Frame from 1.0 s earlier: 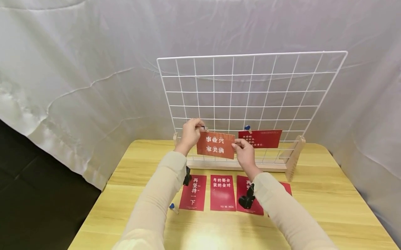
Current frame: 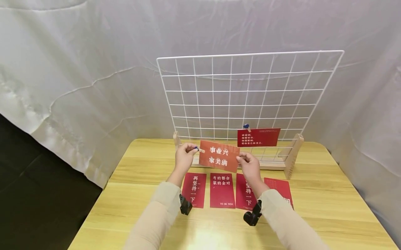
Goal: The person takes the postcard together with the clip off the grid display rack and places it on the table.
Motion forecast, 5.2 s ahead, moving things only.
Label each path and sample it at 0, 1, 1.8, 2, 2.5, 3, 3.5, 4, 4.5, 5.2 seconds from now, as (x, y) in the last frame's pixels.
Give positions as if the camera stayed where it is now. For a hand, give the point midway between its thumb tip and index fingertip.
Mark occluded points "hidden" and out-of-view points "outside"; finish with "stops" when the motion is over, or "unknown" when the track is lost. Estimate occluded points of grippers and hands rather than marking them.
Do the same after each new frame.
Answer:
orange-red postcard with large white characters: (219, 156) (220, 178) (226, 202) (226, 208) (227, 222) (227, 231) (224, 234) stops
wooden clip with dark blue heart: (199, 149) (189, 181) (181, 200) (178, 202) (172, 209) (171, 217) (173, 217) (172, 217) (171, 216) hidden
left hand: (198, 148) (187, 178) (180, 197) (177, 199) (173, 208) (171, 213) (172, 213) (172, 210) (175, 199) (197, 179)
right hand: (238, 156) (242, 174) (249, 193) (249, 198) (247, 209) (247, 217) (243, 221) (245, 220) (248, 210) (256, 192)

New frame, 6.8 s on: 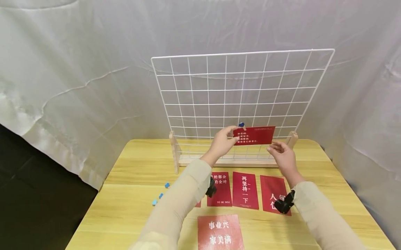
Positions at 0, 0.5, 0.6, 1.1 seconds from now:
left hand: (239, 132) (247, 126) (247, 126) unknown
right hand: (270, 144) (273, 135) (273, 134) unknown

